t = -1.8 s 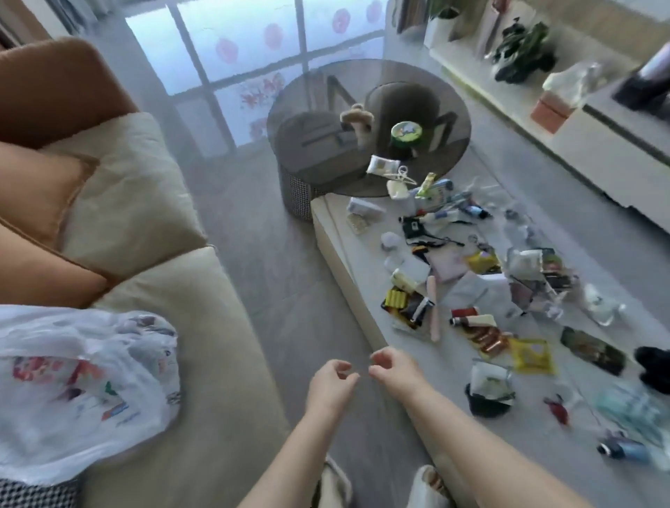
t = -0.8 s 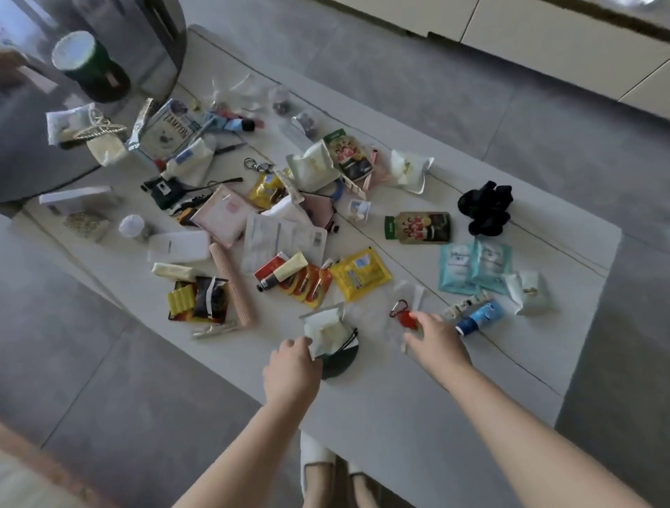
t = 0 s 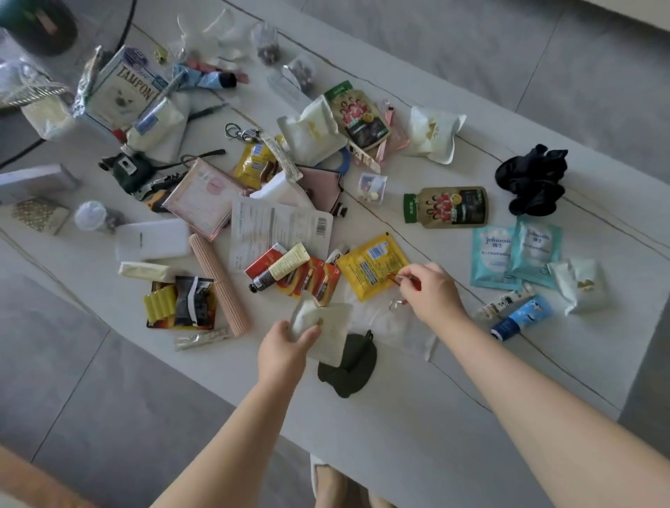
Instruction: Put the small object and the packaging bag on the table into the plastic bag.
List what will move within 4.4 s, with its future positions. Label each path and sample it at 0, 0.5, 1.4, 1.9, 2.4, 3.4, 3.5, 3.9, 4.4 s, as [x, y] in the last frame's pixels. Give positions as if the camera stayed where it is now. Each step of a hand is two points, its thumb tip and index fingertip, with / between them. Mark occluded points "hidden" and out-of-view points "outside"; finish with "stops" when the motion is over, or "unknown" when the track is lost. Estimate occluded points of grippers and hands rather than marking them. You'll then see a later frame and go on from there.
white puffy packet: [323, 329] [352, 356] [290, 363] outside outside outside outside outside outside
dark green pouch: [350, 367] [368, 375] [327, 375] outside outside outside outside outside outside
small red keychain: [406, 283] [384, 258] [366, 258] [96, 383] hidden outside outside outside outside
yellow sachet: [373, 265] [364, 270] [352, 308] outside hidden outside outside outside outside
left hand: [316, 321]/[302, 326] [347, 355]/[323, 352] [289, 375]/[281, 371] outside unknown
right hand: [404, 277]/[399, 274] [367, 268]/[387, 233] [378, 291]/[371, 275] outside unknown

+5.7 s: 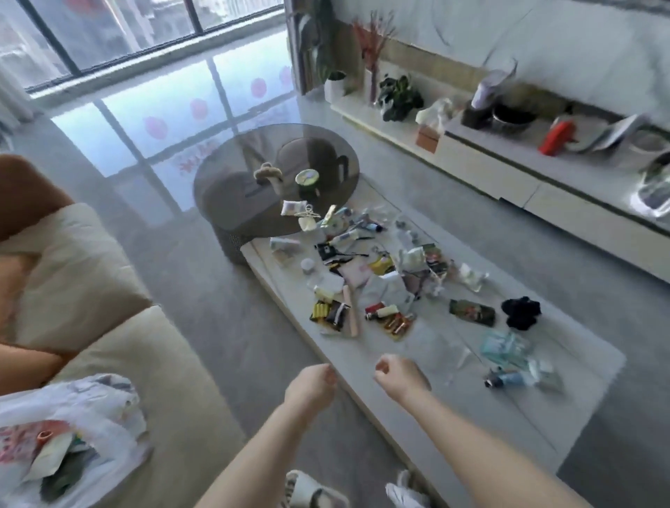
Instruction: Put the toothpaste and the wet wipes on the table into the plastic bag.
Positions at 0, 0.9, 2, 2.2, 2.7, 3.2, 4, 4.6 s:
blue tube with black cap: [507, 379] [507, 379] [507, 379] [512, 376] [494, 374] [474, 358] [432, 337] [262, 373]
small white toothpaste tube: hidden [529, 361] [509, 359] [525, 372] [509, 369] [486, 351] [453, 333] [274, 372]
white puffy packet: [543, 372] [543, 372] [542, 377] [541, 376] [544, 363] [513, 351] [480, 347] [326, 349]
teal wet wipes packet: [517, 349] [517, 349] [517, 349] [517, 349] [517, 349] [513, 342] [476, 330] [314, 322]
left hand: [338, 376]/[339, 379] [507, 380]/[503, 382] [501, 370]/[495, 371] [515, 386]/[506, 381] [499, 380]/[491, 378] [486, 365]/[485, 365] [459, 346]/[447, 343] [289, 378]/[280, 380]
right hand: [375, 369]/[374, 370] [559, 409]/[556, 408] [532, 377]/[556, 385] [531, 376]/[551, 384] [536, 360]/[548, 367] [506, 353]/[529, 352] [486, 352]/[485, 341] [335, 354]/[326, 330]

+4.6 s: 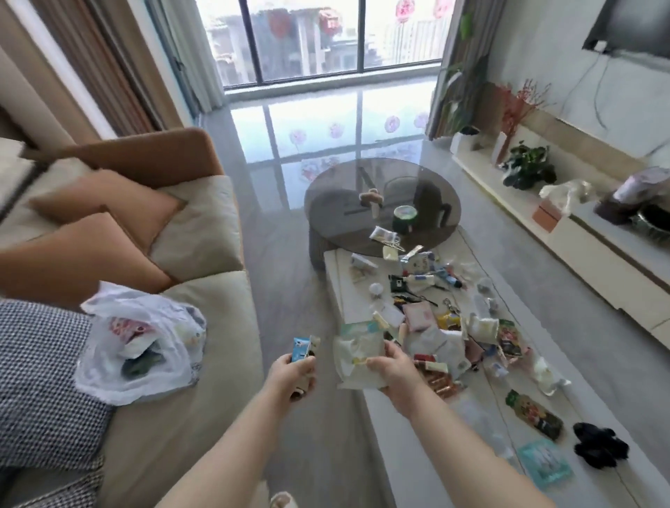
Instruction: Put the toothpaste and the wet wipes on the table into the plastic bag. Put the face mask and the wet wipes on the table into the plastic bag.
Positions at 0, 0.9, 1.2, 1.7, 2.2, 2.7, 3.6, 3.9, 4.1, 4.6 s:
blue tube with black cap: [300, 353] [92, 357] [88, 364] [119, 361] [123, 360] [148, 341] stops
small white toothpaste tube: [312, 351] [66, 344] [66, 338] [99, 339] [99, 344] hidden hidden hidden hidden hidden
white puffy packet: [360, 358] [125, 327] [124, 331] [126, 340] [120, 348] hidden hidden hidden hidden hidden
teal wet wipes packet: [359, 331] [142, 312] [134, 331] [143, 338] [143, 345] [160, 330] [160, 330] hidden hidden hidden
left hand: [320, 365]/[313, 363] [91, 348]/[86, 348] [82, 346]/[82, 348] [110, 346]/[102, 346] [111, 351]/[99, 346] [127, 346]/[119, 341] [322, 357]/[323, 359] [390, 389]/[390, 389] [428, 411]/[428, 413] [462, 420]/[458, 416]
right hand: [366, 364]/[367, 341] [135, 325]/[140, 310] [135, 332]/[131, 329] [139, 337]/[138, 334] [138, 344]/[134, 338] [145, 335]/[154, 324] [344, 360]/[348, 360] [419, 395]/[423, 397] [465, 421]/[468, 423] [495, 440]/[502, 440]

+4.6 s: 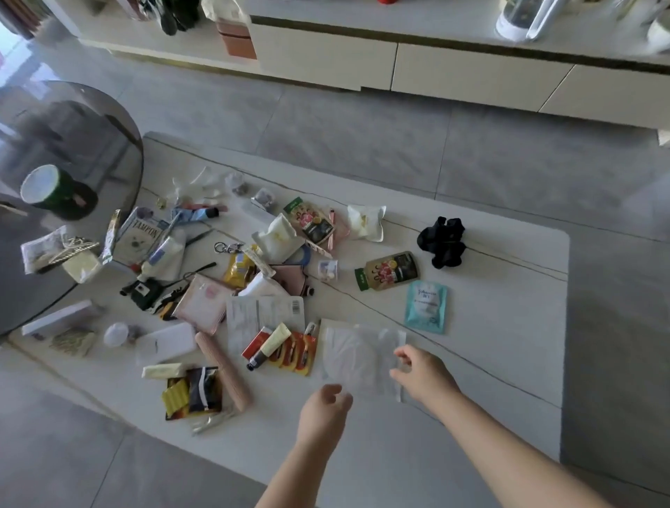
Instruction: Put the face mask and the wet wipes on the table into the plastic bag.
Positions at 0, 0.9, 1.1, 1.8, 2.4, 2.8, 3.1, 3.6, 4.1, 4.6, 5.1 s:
teal wet wipes packet: [426, 306] [426, 306] [426, 306] [418, 306] [394, 285] [419, 331] [387, 359] outside outside outside outside
white face mask in clear wrapper: [361, 358] [364, 333] [368, 319] [362, 321] [361, 321] [348, 329] [306, 367] outside hidden hidden outside
brown bottle-shaped sachet with green top: [386, 272] [386, 272] [386, 272] [386, 272] [370, 267] [398, 294] [359, 307] outside hidden hidden outside
left hand: [347, 394]/[341, 384] [361, 350]/[344, 345] [365, 331]/[358, 331] [353, 325]/[342, 329] [347, 322]/[340, 331] [336, 330]/[331, 328] [287, 393]/[290, 378] outside unknown
right hand: [390, 369]/[394, 352] [390, 328]/[387, 330] [395, 318]/[394, 318] [419, 308]/[433, 307] [386, 286]/[412, 273] [415, 329]/[415, 317] [395, 356]/[384, 346] outside unknown

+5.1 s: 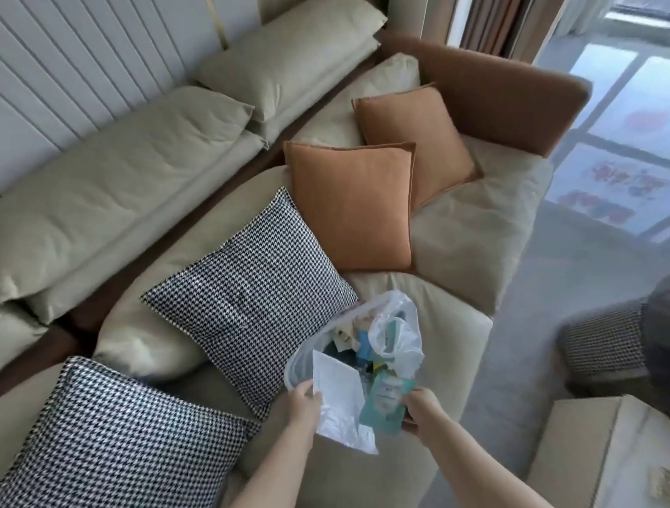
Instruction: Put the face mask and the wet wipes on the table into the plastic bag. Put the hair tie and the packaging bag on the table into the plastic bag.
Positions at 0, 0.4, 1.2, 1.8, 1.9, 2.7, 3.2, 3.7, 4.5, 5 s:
teal wet wipes packet: [386, 401] [373, 352] stops
white face mask in clear wrapper: [342, 402] [339, 353] [338, 374] stops
brown bottle-shaped sachet with green top: [378, 361] [362, 323] hidden hidden hidden hidden hidden hidden hidden hidden
left hand: [319, 395]/[319, 385] [329, 359]/[326, 347] [348, 422]/[349, 403] outside outside unknown
right hand: [408, 403]/[394, 396] [387, 362]/[380, 347] [408, 427]/[405, 411] outside outside unknown

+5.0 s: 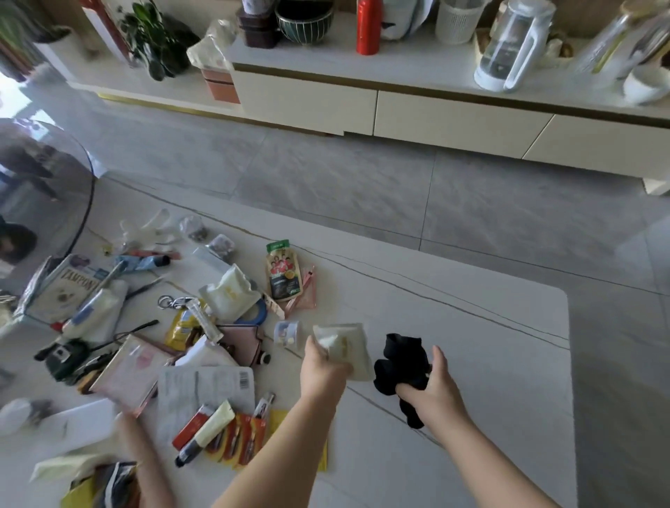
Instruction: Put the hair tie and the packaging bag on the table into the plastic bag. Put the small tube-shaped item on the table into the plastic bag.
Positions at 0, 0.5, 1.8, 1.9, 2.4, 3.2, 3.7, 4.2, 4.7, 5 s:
black scrunchie hair tie: [403, 375] [329, 440] hidden hidden hidden hidden hidden hidden hidden hidden
white puffy packet: [342, 350] outside hidden hidden hidden hidden hidden hidden hidden hidden
left hand: [346, 368]/[334, 343] outside unknown
right hand: [398, 384]/[430, 344] outside/[333, 398] unknown

